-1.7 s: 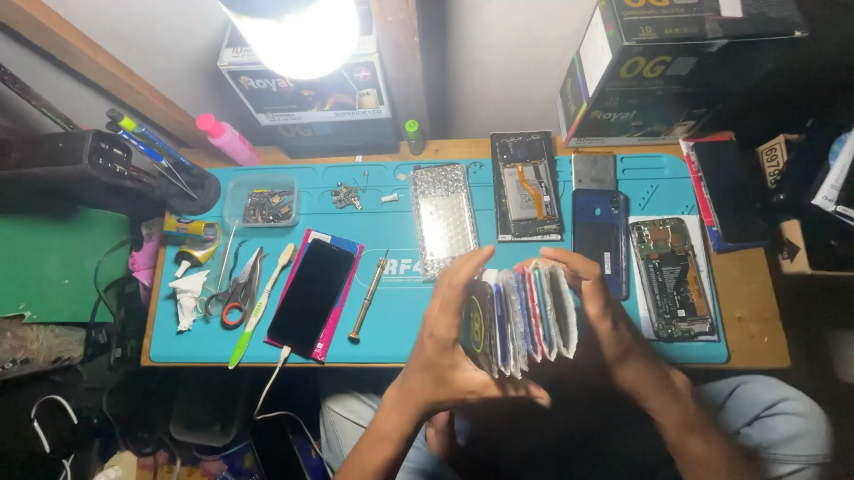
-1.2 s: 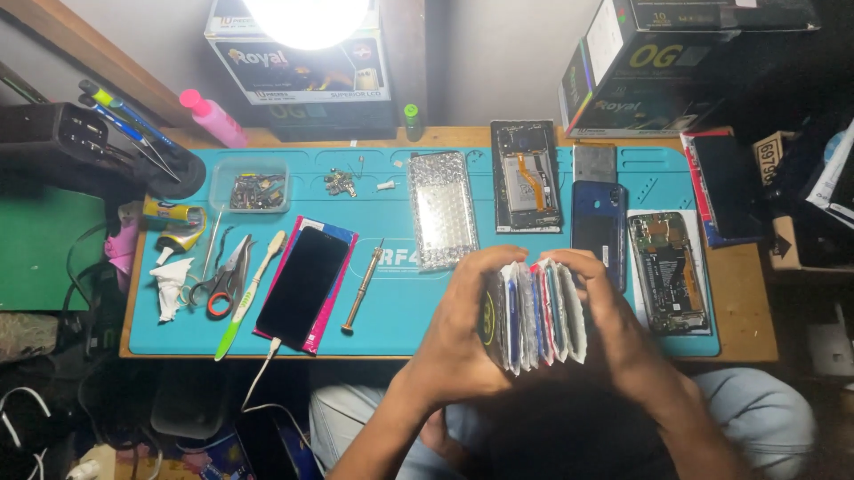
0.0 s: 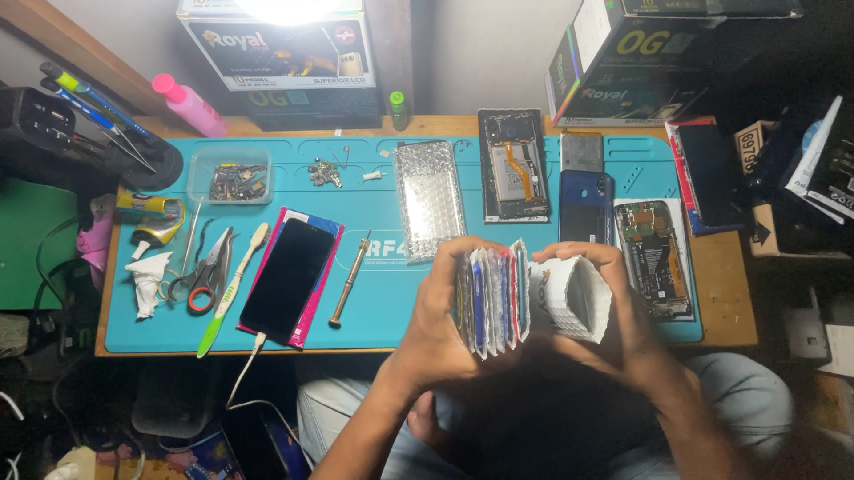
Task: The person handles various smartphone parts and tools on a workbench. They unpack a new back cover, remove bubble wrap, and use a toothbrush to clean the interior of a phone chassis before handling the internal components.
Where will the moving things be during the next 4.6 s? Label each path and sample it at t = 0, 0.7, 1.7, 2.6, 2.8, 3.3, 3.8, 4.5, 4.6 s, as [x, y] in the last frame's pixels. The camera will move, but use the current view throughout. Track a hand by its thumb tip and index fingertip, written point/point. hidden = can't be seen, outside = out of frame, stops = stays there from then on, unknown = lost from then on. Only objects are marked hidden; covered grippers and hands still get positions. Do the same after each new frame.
stack of packaged phone parts: [492, 300] [497, 300] [323, 308] [528, 307] [552, 312] [509, 283] [582, 322] [830, 405] [834, 401]
white Royal pouch: [571, 299] [568, 295] [466, 276] [420, 278] stops
left hand: [527, 344]/[497, 256] [530, 340]/[502, 253] [377, 324]/[306, 258] [571, 369]/[529, 260] [594, 375]/[547, 260] [560, 350]/[512, 231] [727, 434]/[636, 253] outside outside/[845, 401]
right hand: [539, 341]/[563, 258] [539, 341]/[560, 249] [459, 334]/[437, 243] [661, 376]/[558, 206] [737, 417]/[598, 202] [491, 332]/[517, 217] [567, 327]/[612, 224] [799, 425]/outside [821, 428]/outside

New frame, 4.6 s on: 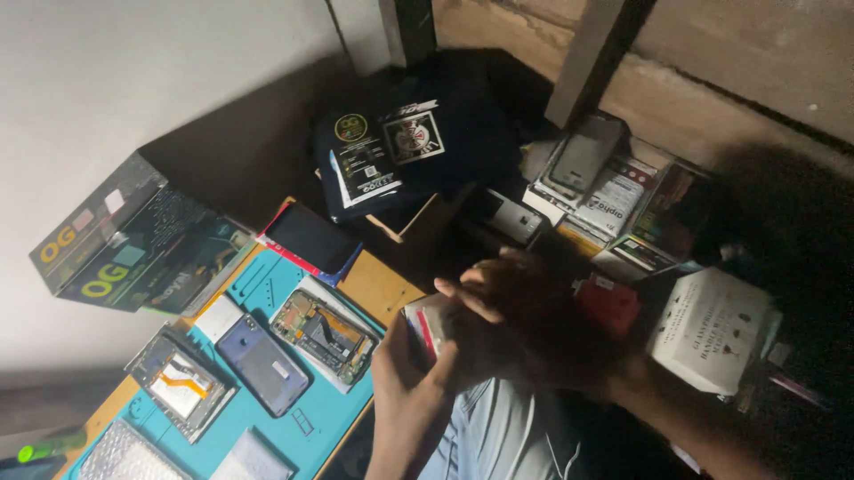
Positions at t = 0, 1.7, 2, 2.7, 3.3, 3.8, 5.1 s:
white Royal pouch: [251, 459] [251, 459] [280, 461] outside stops
left hand: [460, 341]/[452, 319] outside outside outside outside outside [281, 378]/[282, 389]
right hand: [468, 344]/[443, 285] [417, 311]/[412, 280] outside [296, 383]/[289, 328] [333, 354]/[336, 294] [307, 353]/[306, 329] [302, 394]/[294, 387]

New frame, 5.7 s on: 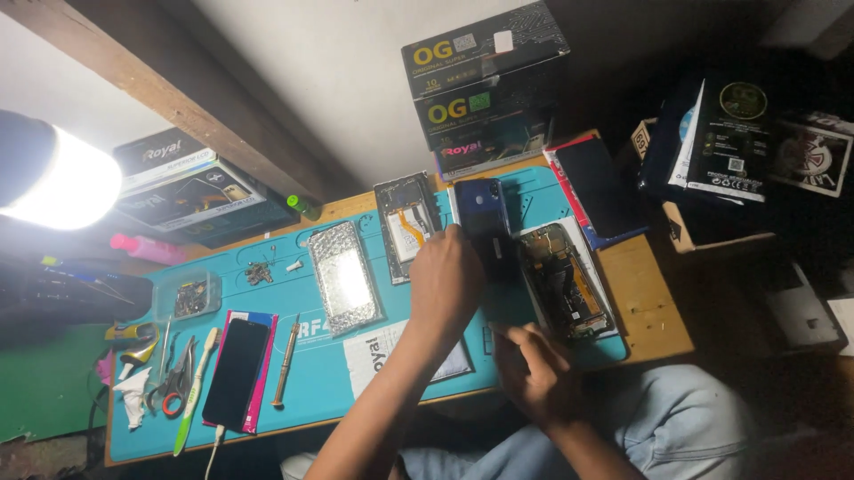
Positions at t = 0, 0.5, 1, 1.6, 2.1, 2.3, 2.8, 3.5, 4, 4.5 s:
white Royal pouch: [394, 357] [394, 357] [394, 357] [394, 357] [394, 357] [394, 357] [394, 357] [394, 357] [426, 347] [449, 347]
blue phone back cover: [486, 229] [482, 211] stops
small SIM tray: [487, 340] [487, 340] [487, 340] [487, 340] [487, 340] [487, 340] [522, 234] [523, 201] stops
left hand: [454, 253]/[459, 255] [451, 238]/[455, 237] [451, 239]/[452, 240] [421, 284]/[413, 303] [320, 378]/[321, 384] [331, 378]/[330, 382] [329, 375]/[330, 381] [346, 378]/[346, 378] [364, 377]/[370, 359] [372, 364]/[378, 363]
right hand: [498, 339]/[498, 331] [495, 335]/[498, 334] [498, 331]/[491, 326] [501, 327]/[494, 320] [494, 352]/[497, 330] [494, 351]/[496, 333] [516, 252]/[521, 236] [458, 290]/[462, 257] [407, 390]/[384, 323] [431, 392]/[407, 328]

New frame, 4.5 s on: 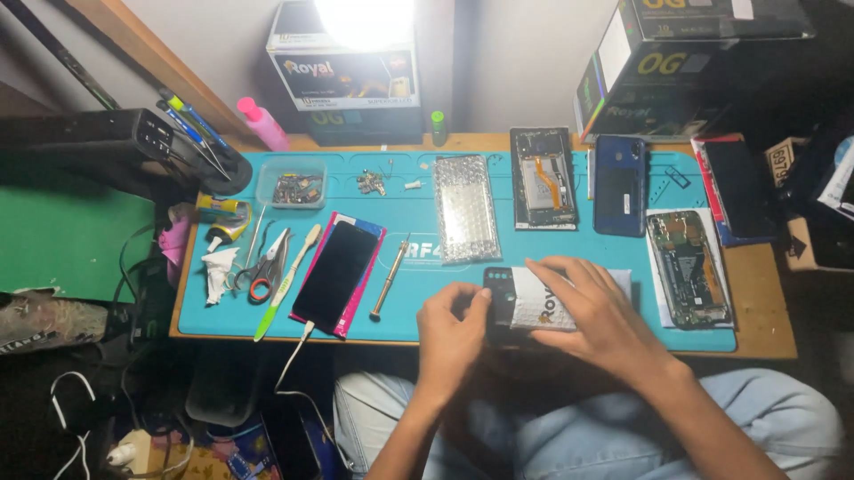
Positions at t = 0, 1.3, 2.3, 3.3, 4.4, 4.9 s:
white Royal pouch: [567, 299] [564, 288] [566, 299] [579, 340] outside outside
dark gray phone back housing: [502, 299] [457, 291] [487, 296] [495, 293] stops
left hand: [488, 297]/[489, 298] [482, 296]/[486, 262] [523, 344]/[478, 277] [543, 354]/[523, 303] unknown
right hand: [535, 338]/[531, 271] [530, 320]/[511, 272] [518, 305]/[543, 307] [546, 370]/[595, 315] outside outside

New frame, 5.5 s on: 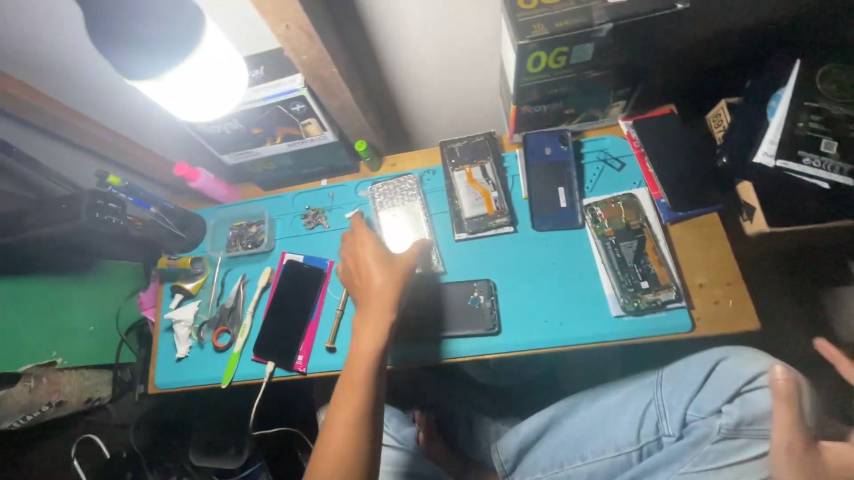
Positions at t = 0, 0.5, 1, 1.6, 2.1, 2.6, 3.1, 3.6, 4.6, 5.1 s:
dark gray phone back housing: [450, 308] [450, 308] [446, 312] [432, 313] [418, 305] [370, 292] [371, 279] stops
bubble wrap sleeve: [404, 220] [413, 238] [552, 280] [556, 286] [556, 286] [556, 286] [546, 273] [490, 310] [482, 296] [494, 296]
black and silver phone midframe: hidden hidden hidden hidden hidden hidden hidden [494, 304] [486, 289] [477, 284]
left hand: [427, 242]/[357, 216] [391, 240]/[386, 231] [430, 306]/[415, 284] [408, 373]/[403, 351] [402, 345]/[394, 314] [377, 286]/[371, 264] [427, 324]/[423, 306] [445, 302]/[450, 294] [456, 289]/[452, 281] [427, 267]/[428, 263]
right hand: [784, 367]/[818, 340] [537, 300]/[545, 248] [560, 269]/[571, 239] [466, 345]/[440, 287] [455, 332]/[443, 276] [406, 347]/[406, 284] [513, 286]/[580, 237] [482, 348]/[489, 266] [496, 324]/[485, 252] [496, 334]/[497, 259]

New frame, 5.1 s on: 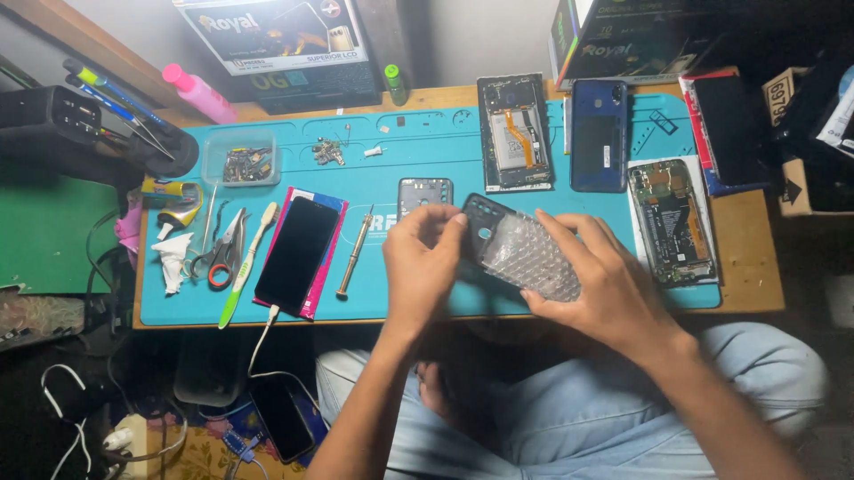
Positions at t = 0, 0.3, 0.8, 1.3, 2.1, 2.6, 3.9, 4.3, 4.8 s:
bubble wrap sleeve: [531, 257] [551, 266] [600, 257] [531, 256] [546, 243] [525, 239] [570, 243] [606, 334] outside
black and silver phone midframe: [507, 243] [490, 234] [501, 251] [493, 249] stops
left hand: [460, 220]/[459, 216] [431, 204]/[434, 199] [474, 195]/[480, 195] [472, 219]/[478, 195] [460, 268]/[469, 233] [437, 274]/[438, 237] [561, 324]/[489, 251] [562, 318]/[538, 277] [672, 343]/[656, 297]
right hand: [526, 297]/[539, 218] [545, 304]/[553, 223] [594, 292]/[600, 211] [544, 286]/[527, 218] [532, 280]/[520, 244] [539, 265]/[545, 223] [550, 279]/[593, 192] [583, 345]/[645, 321] outside

